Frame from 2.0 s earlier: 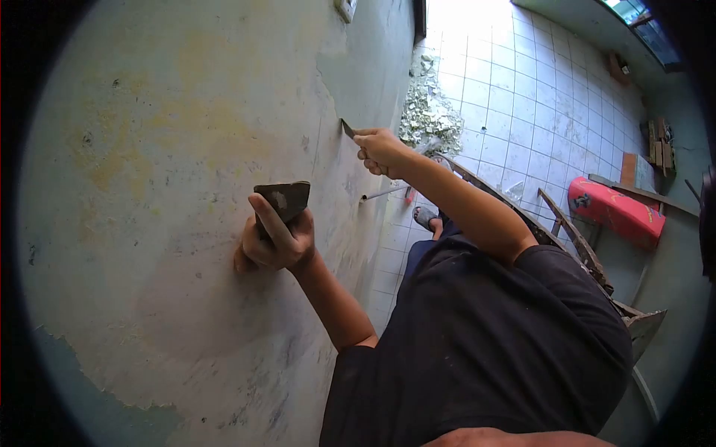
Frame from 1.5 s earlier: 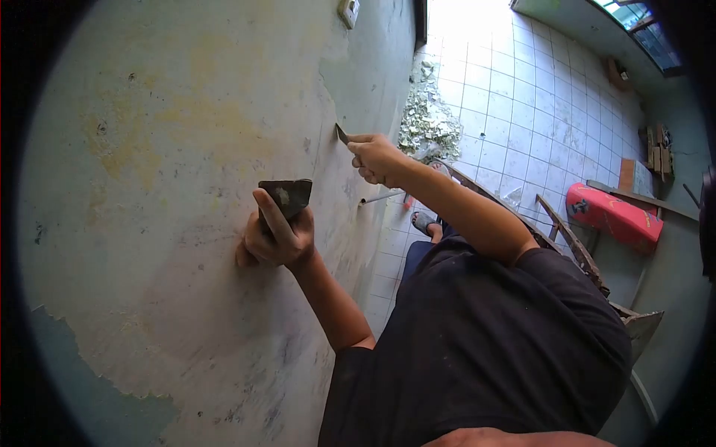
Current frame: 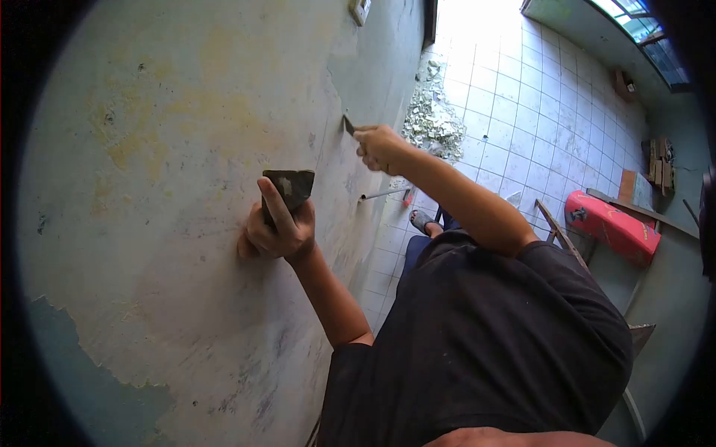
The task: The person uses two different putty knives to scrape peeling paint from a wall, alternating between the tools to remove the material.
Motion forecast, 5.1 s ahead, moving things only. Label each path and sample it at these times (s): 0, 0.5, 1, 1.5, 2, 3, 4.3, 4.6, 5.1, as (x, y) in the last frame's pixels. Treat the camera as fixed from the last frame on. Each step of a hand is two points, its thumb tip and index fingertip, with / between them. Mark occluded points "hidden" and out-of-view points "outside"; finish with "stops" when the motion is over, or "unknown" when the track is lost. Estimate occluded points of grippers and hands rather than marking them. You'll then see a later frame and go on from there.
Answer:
narrow metal putty knife: (352, 130) (350, 139) (355, 126) (361, 122) (361, 124) (350, 129) (354, 112) (348, 116) (352, 105)
right hand: (356, 132)/(346, 132) (355, 142)/(347, 140) (355, 133)/(349, 131) (356, 130)/(350, 133) (363, 125)/(356, 127) (355, 130)/(348, 131) (354, 119)/(348, 121) (351, 117)/(346, 123) (350, 110)/(348, 122)

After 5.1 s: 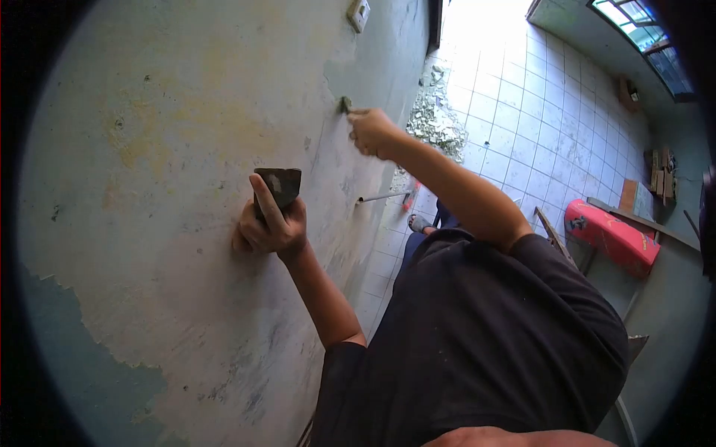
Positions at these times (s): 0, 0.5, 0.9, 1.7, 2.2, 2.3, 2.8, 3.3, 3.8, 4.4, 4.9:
narrow metal putty knife: (349, 111) (352, 118) (346, 112) (347, 109) (343, 112) (353, 107) (366, 117) (361, 123) (358, 117) (357, 119) (357, 124)
right hand: (346, 115)/(344, 126) (347, 129)/(341, 132) (346, 117)/(340, 125) (347, 114)/(342, 121) (347, 113)/(345, 119) (350, 112)/(346, 120) (360, 117)/(367, 122) (362, 144)/(362, 137) (363, 134)/(371, 138) (360, 128)/(373, 137) (364, 129)/(378, 140)

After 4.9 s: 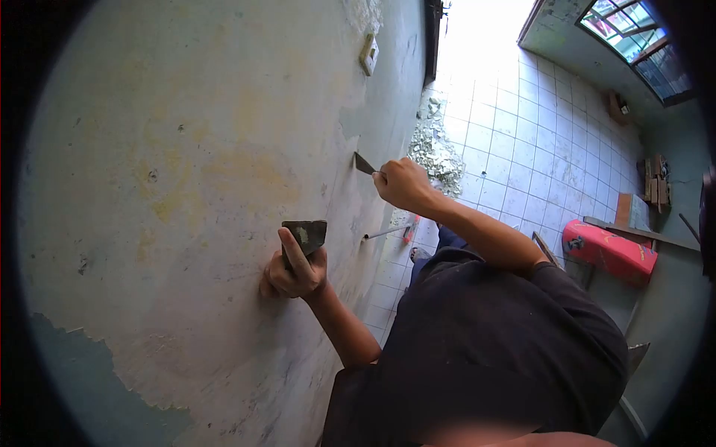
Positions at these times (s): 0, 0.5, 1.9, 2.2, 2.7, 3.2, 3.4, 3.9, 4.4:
narrow metal putty knife: (369, 169) (365, 169) (370, 160) (376, 155) (372, 152) (368, 152) (371, 151) (366, 154) (370, 147)
right hand: (376, 174)/(389, 184) (375, 169)/(387, 179) (376, 171)/(388, 180) (378, 167)/(390, 177) (380, 158)/(391, 169) (379, 159)/(390, 168) (381, 155)/(391, 166) (377, 153)/(389, 164) (380, 150)/(391, 159)

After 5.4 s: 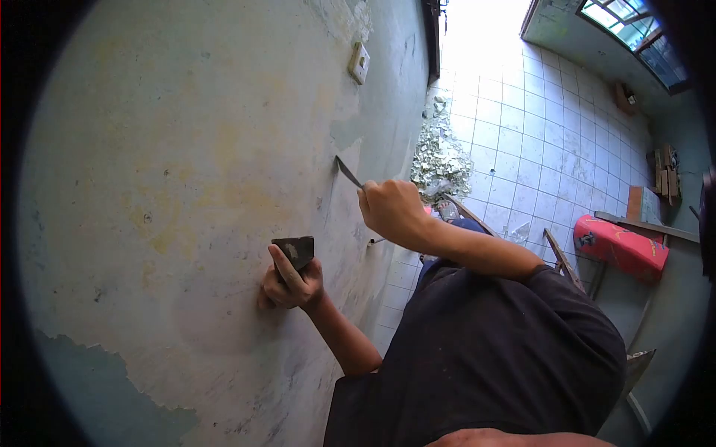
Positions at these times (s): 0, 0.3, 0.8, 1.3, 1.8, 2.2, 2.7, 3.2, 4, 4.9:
narrow metal putty knife: (352, 178) (353, 170) (354, 166) (349, 175) (360, 160) (356, 164) (360, 160) (368, 154) (361, 156) (360, 156)
right hand: (361, 190)/(376, 200) (357, 189)/(371, 198) (362, 178)/(375, 189) (361, 184)/(373, 194) (364, 177)/(379, 187) (368, 172)/(379, 181) (369, 174)/(383, 185) (371, 167)/(384, 176) (370, 167)/(383, 175) (372, 159)/(384, 167)

